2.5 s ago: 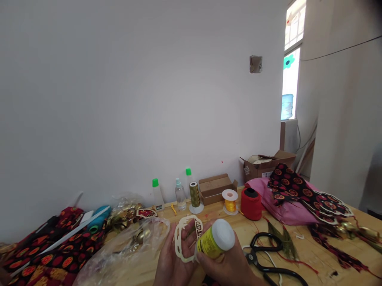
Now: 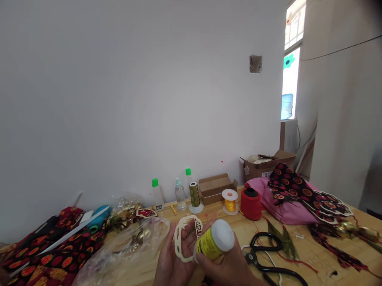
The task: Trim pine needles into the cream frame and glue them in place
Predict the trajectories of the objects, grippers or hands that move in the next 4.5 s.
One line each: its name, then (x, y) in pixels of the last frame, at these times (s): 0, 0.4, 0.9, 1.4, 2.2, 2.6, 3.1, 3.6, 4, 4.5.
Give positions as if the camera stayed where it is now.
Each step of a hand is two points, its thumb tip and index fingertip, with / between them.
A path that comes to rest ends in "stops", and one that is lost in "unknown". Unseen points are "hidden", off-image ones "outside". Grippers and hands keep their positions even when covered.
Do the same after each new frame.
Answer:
glue bottle with yellow label: (213, 241) (214, 239) (213, 240) (211, 243) (214, 242) (214, 243) (213, 239) (212, 243) (215, 238) (219, 233)
right hand: (201, 250)/(203, 241) (202, 248)/(204, 238) (202, 249)/(204, 239) (201, 251)/(203, 240) (202, 251)/(204, 240) (203, 251)/(203, 239) (203, 247)/(205, 241) (200, 251)/(203, 241) (203, 245)/(206, 234) (204, 239)/(211, 223)

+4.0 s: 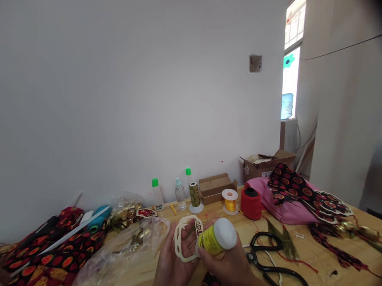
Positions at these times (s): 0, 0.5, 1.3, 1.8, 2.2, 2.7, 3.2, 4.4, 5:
cream openwork frame: (189, 238) (189, 239) (193, 242) (195, 246) (195, 248) (191, 240) (193, 243) (202, 249) (202, 250)
glue bottle with yellow label: (215, 238) (219, 233) (229, 220) (225, 222) (227, 223) (232, 207) hidden (227, 206) (226, 208)
left hand: (180, 224)/(194, 222) (180, 224)/(195, 222) (183, 228)/(195, 223) (185, 229)/(197, 225) (186, 230)/(199, 226) (180, 224)/(196, 223) (182, 224)/(199, 223) (190, 228)/(209, 230) (190, 228)/(209, 230)
right hand: (203, 245)/(206, 234) (204, 239)/(211, 223) (215, 221)/(217, 206) (211, 226)/(214, 209) (211, 227)/(213, 211) (226, 207)/(224, 205) unknown

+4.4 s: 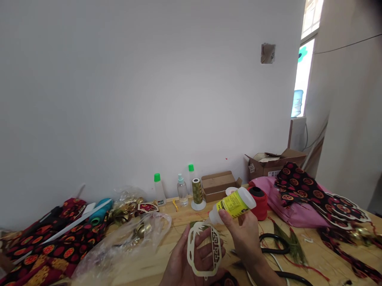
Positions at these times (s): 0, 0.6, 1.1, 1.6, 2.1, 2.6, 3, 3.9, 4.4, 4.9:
right hand: (221, 207)/(221, 206) (218, 212)/(217, 210) (218, 212)/(219, 208) (219, 213)/(220, 206) (220, 216)/(223, 201) (220, 216)/(222, 205) (222, 205)/(224, 206) (217, 214)/(220, 209) stops

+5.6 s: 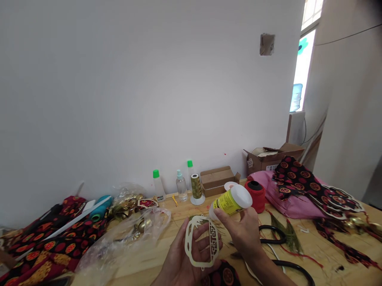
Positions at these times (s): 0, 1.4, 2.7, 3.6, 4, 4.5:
right hand: (217, 208)/(221, 203) (221, 196)/(221, 192) (216, 210)/(219, 201) (218, 209)/(221, 202) stops

